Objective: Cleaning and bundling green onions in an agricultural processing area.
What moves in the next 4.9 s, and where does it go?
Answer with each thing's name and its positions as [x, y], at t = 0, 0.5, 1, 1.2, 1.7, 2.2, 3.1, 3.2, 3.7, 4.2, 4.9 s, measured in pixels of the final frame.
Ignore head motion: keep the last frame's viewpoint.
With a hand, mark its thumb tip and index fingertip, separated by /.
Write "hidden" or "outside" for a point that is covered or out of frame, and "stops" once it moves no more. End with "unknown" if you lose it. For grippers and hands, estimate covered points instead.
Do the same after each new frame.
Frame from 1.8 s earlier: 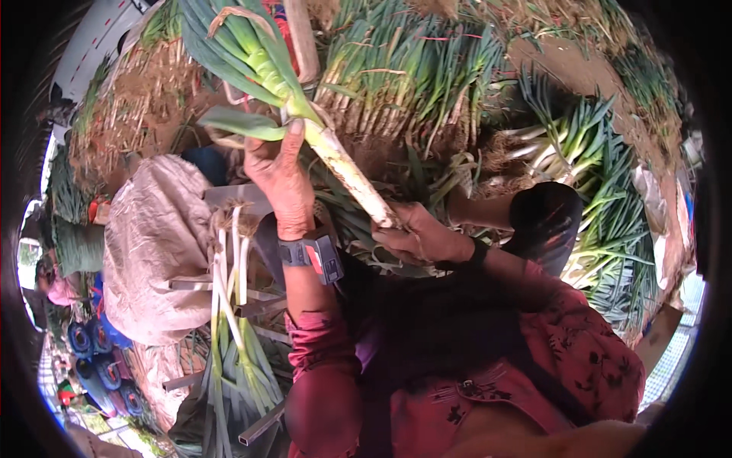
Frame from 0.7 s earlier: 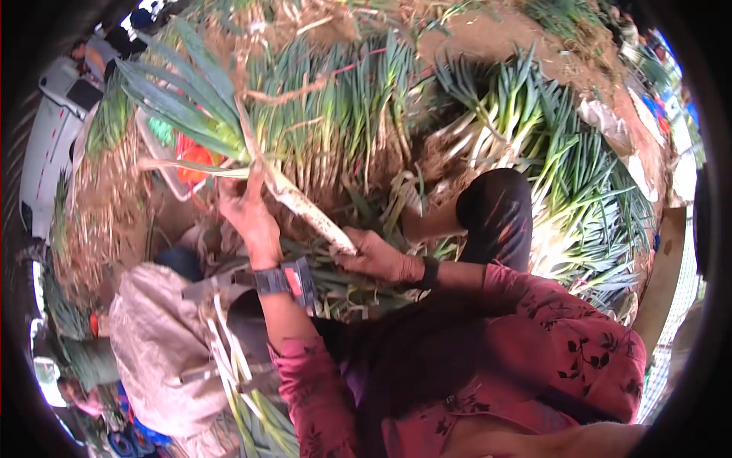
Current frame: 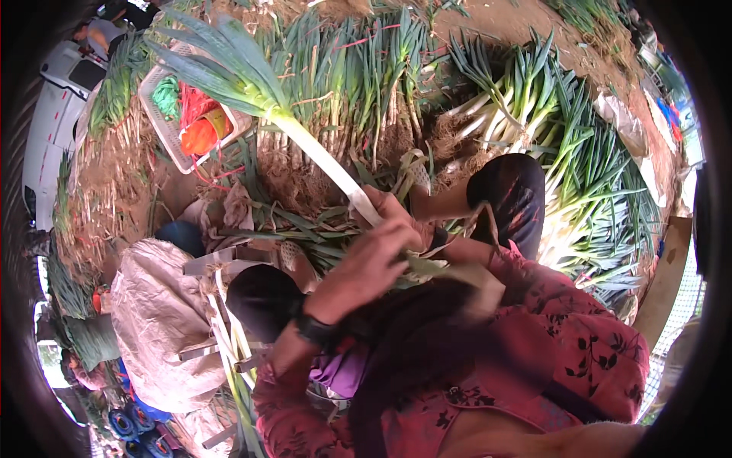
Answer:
green onion with thick white stalk: [286, 124] [247, 170] [220, 185] [218, 186] [192, 191] [195, 201] [185, 215] [184, 215] [176, 271] [242, 362] hidden
left hand: [410, 262]/[416, 244] [246, 159]/[267, 146] [185, 165]/[217, 152] [193, 169]/[222, 160] [162, 178]/[186, 168] [157, 208]/[192, 173] [169, 210]/[190, 178] [189, 201]/[187, 177] [172, 258]/[164, 246] [173, 346]/[175, 340] [198, 190]/[208, 181]
right hand: [356, 211]/[352, 203] [354, 265]/[346, 266] [315, 256]/[305, 255] [304, 170]/[287, 179] [404, 263]/[408, 255] [274, 224]/[278, 222] [279, 275]/[283, 265] [340, 276]/[334, 263] [311, 251]/[305, 243] [363, 240]/[370, 245] [317, 153]/[319, 154]

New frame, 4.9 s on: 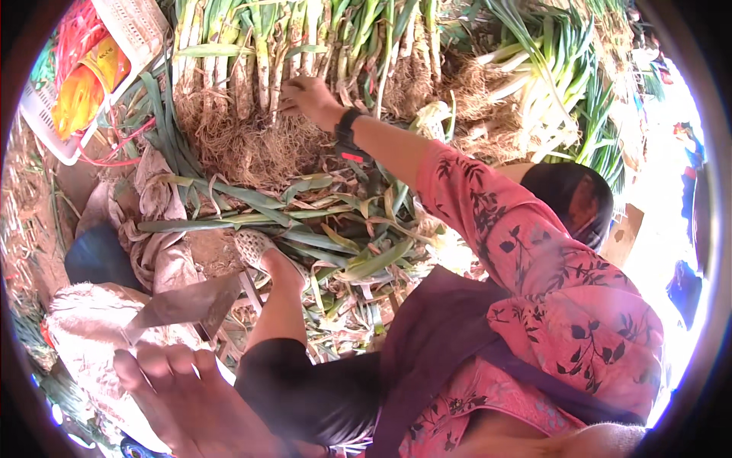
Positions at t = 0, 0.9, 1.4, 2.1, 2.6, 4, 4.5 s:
green onion with long pale green stalk: hidden [283, 43] [294, 49] [369, 80] [418, 130] [240, 329] [237, 383]
thin unpeeled green onion: hidden hidden [274, 66] [338, 97] [300, 117] hidden hidden
left hand: [140, 408]/[130, 352] [181, 373]/[182, 341] [184, 381]/[185, 331] [357, 187]/[363, 190] [293, 182]/[278, 186] [226, 384]/[223, 326] [243, 399]/[223, 347]
right hand: [285, 90]/[285, 90] [246, 96]/[259, 96] [282, 115]/[279, 112] [366, 137]/[352, 141] [414, 197]/[409, 210] [404, 332]/[389, 319] [328, 242]/[295, 251]

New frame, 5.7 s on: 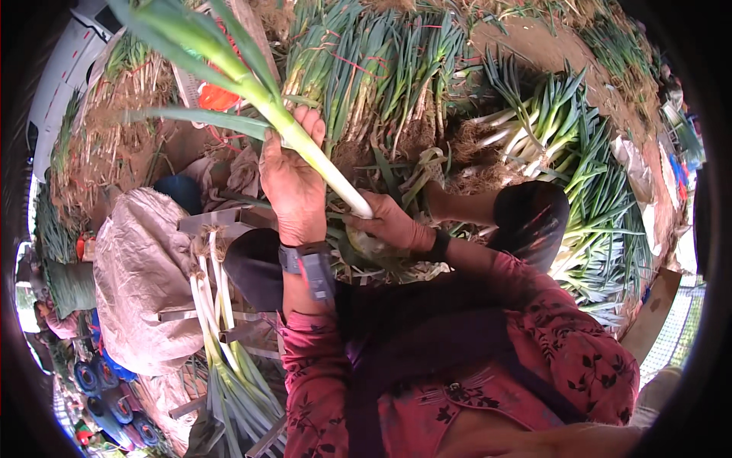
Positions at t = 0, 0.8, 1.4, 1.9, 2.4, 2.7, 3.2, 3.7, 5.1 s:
green onion with long pale green stalk: [280, 120] [250, 128] [262, 117] [229, 128] [229, 133] [199, 161] [198, 158] [207, 167] [206, 341]
left hand: [268, 131]/[286, 112] [274, 143]/[255, 144] [385, 263]/[380, 262] [279, 152]/[298, 142] [213, 133]/[243, 131] [166, 165]/[203, 149] [180, 149]/[198, 137] [181, 160]/[201, 147] [169, 349]/[170, 338]
right hand: [348, 223]/[349, 206] [344, 232]/[344, 209] [346, 209]/[344, 187] [333, 220]/[314, 201] [287, 173]/[280, 186] [335, 201]/[332, 176] [375, 207]/[373, 193] [316, 203]/[323, 193] [406, 228]/[408, 226]

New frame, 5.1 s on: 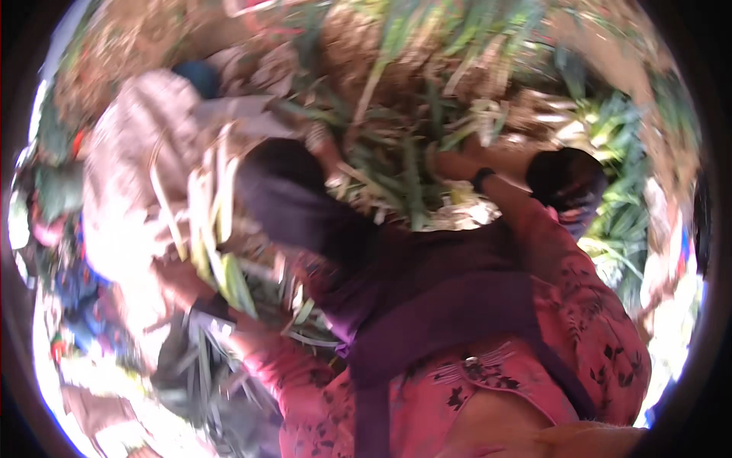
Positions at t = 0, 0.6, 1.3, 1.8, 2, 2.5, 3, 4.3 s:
green onion with spreading leaves: hidden hidden [402, 69] [373, 34] [395, 26] [455, 37] [435, 14] outside
left hand: [151, 260]/[154, 246] [242, 27]/[254, 22] [276, 33]/[287, 33] [381, 71]/[376, 47] [399, 62]/[383, 42] [482, 27]/outside [468, 61]/[431, 61] outside
right hand: [439, 170]/[442, 168] [384, 101]/[383, 110] [382, 113]/[380, 125] [383, 130]/[378, 125] [409, 136]/[400, 134] [440, 167]/[430, 169] [435, 131]/[430, 125] [451, 140]/[452, 127]

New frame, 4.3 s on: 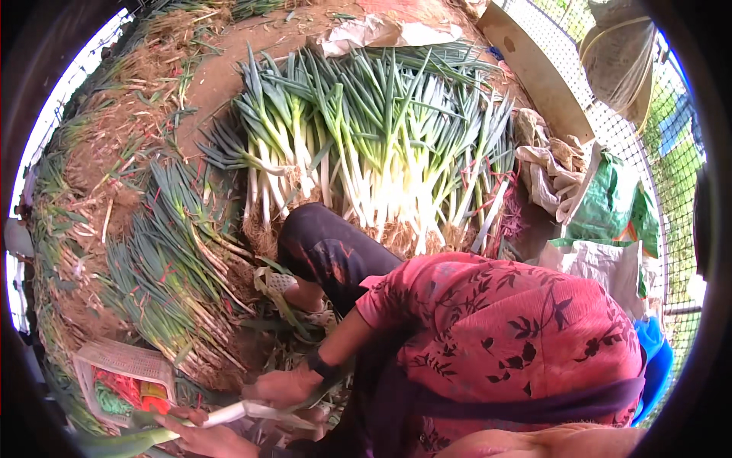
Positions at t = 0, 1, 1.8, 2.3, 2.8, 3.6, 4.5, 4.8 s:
green onion with spreading leaves: [177, 428] [182, 438] [211, 441] outside [213, 441] [216, 454] hidden hidden
left hand: [167, 416]/[160, 408] [182, 455]/[174, 430] outside/[186, 433] outside [186, 452]/[189, 433] outside outside outside/[191, 454]
right hand: [267, 411]/[259, 405] [269, 408]/[258, 401] [286, 360]/[287, 357] [269, 403]/[269, 403] [269, 417]/[275, 420] [320, 395]/[318, 395] [293, 363]/[297, 358] [240, 354]/[247, 355]

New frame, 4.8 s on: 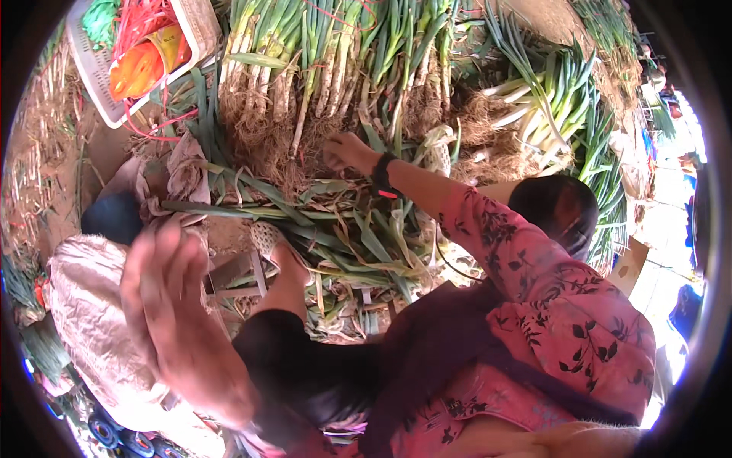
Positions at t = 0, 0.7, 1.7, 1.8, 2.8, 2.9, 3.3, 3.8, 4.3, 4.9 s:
green onion with thick curved stalk: hidden [287, 58] [432, 230] [397, 219] [364, 191] [400, 216] [471, 199] [433, 147] [372, 126] [268, 118]
left hand: [142, 287]/[147, 229] [173, 247]/[187, 213] [325, 211]/[322, 184] [332, 213]/[330, 182] [421, 214]/[357, 216] [429, 225]/[367, 223] [514, 225]/[485, 206] [484, 180]/[368, 148] [483, 216]/[461, 176] [398, 306]/[326, 243]
right hand: [326, 143]/[327, 152] [266, 75]/[271, 87] [449, 345]/[450, 346] [452, 348]/[450, 347] [436, 311]/[443, 293] [440, 341]/[435, 324] [438, 339]/[434, 318] [429, 288]/[437, 266] [427, 273]/[413, 257] [429, 251]/[405, 249]

